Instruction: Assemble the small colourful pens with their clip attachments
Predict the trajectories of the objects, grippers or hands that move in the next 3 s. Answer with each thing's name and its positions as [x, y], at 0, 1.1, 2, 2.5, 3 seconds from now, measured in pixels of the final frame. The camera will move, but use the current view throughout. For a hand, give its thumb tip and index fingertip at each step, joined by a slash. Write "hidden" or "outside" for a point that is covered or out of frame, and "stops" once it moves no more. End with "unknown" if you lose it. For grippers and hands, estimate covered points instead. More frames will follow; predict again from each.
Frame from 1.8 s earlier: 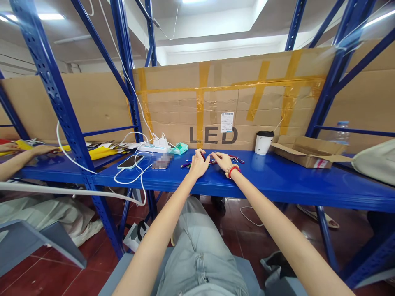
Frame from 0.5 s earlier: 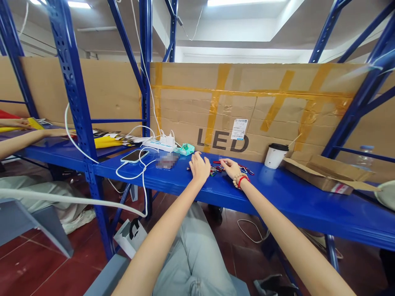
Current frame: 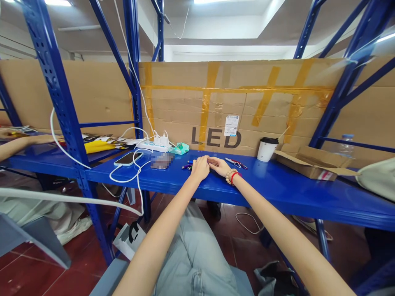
left hand: [206, 163]/[211, 159] [206, 164]/[209, 161] [207, 165]/[208, 161] [206, 164]/[208, 160] [221, 222]/[227, 231]
right hand: [208, 165]/[204, 161] [214, 165]/[209, 165] [213, 166]/[208, 166] [224, 165]/[224, 163] [227, 156]/[221, 156]

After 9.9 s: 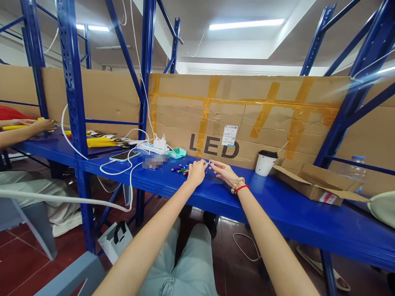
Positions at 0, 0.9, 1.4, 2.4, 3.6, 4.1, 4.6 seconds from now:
blue and silver pen: [209, 164] [207, 163] [206, 165] [202, 170] [203, 164] stops
left hand: [206, 165]/[206, 166] [204, 159]/[205, 166] [206, 162]/[206, 171] [201, 163]/[199, 173] [198, 159]/[199, 166] [203, 162]/[202, 168] [205, 162]/[202, 167]
right hand: [209, 166]/[208, 162] [211, 163]/[209, 161] [205, 170]/[204, 166] [201, 173]/[202, 179] [209, 170]/[207, 169] [209, 160]/[205, 168] [207, 164]/[205, 167]

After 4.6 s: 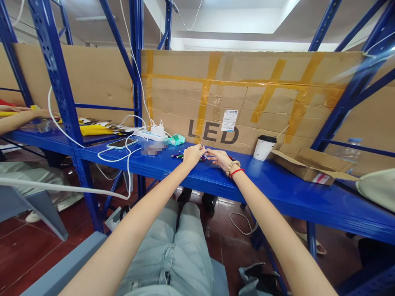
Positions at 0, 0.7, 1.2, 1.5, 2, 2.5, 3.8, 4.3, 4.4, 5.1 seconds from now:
blue and silver pen: [204, 150] [210, 152] [206, 157] [202, 157] [202, 158] hidden hidden hidden hidden hidden
red metallic pen: [231, 159] [231, 159] [231, 159] [231, 159] hidden hidden [207, 149] [206, 152] stops
left hand: [204, 147]/[202, 152] [197, 146]/[194, 152] [196, 148]/[194, 152] [193, 150]/[194, 152] [193, 150]/[194, 152] [198, 153]/[200, 155] [204, 149]/[204, 150] [203, 153]/[208, 150] [203, 153]/[208, 148] [205, 152]/[205, 151]

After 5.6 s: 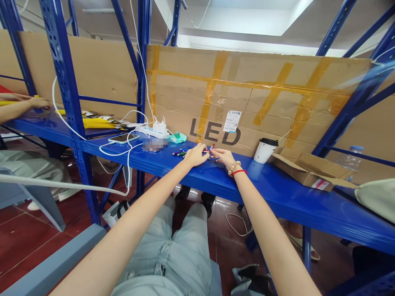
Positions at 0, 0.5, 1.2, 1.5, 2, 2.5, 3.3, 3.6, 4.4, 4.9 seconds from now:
red metallic pen: [211, 150] [207, 156] [206, 154] [206, 154] [205, 155] [207, 153] [208, 150] [207, 150] [206, 150] [209, 151]
right hand: [209, 150]/[210, 151] [206, 158]/[207, 156] [205, 156]/[206, 155] [204, 159]/[203, 155] [203, 158]/[203, 163] [207, 153]/[203, 157] [210, 146]/[208, 150] [210, 145]/[207, 147] [211, 151]/[208, 152] [209, 146]/[208, 147]

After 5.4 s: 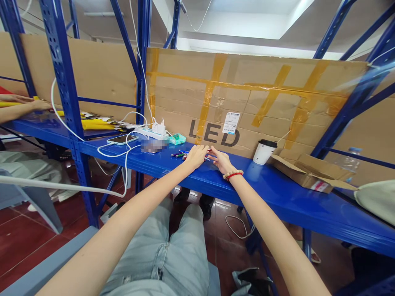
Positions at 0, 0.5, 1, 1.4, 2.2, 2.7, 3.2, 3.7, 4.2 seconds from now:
red metallic pen: [209, 150] [209, 151] [209, 150] [213, 150] [205, 156] [205, 158] [205, 158] [205, 158] hidden
left hand: [207, 151]/[206, 151] [207, 152]/[206, 152] [208, 153]/[209, 154] [197, 150]/[198, 151] [192, 152]/[190, 151] [193, 152]/[191, 149] [194, 152]/[191, 149] [197, 153]/[195, 150] [193, 154]/[191, 151]
right hand: [211, 147]/[207, 150] [209, 148]/[207, 151] [210, 144]/[207, 148] [213, 144]/[210, 147] [206, 153]/[204, 156] [237, 153]/[235, 151] [227, 158]/[225, 158] [221, 156]/[222, 155] [199, 154]/[197, 153]

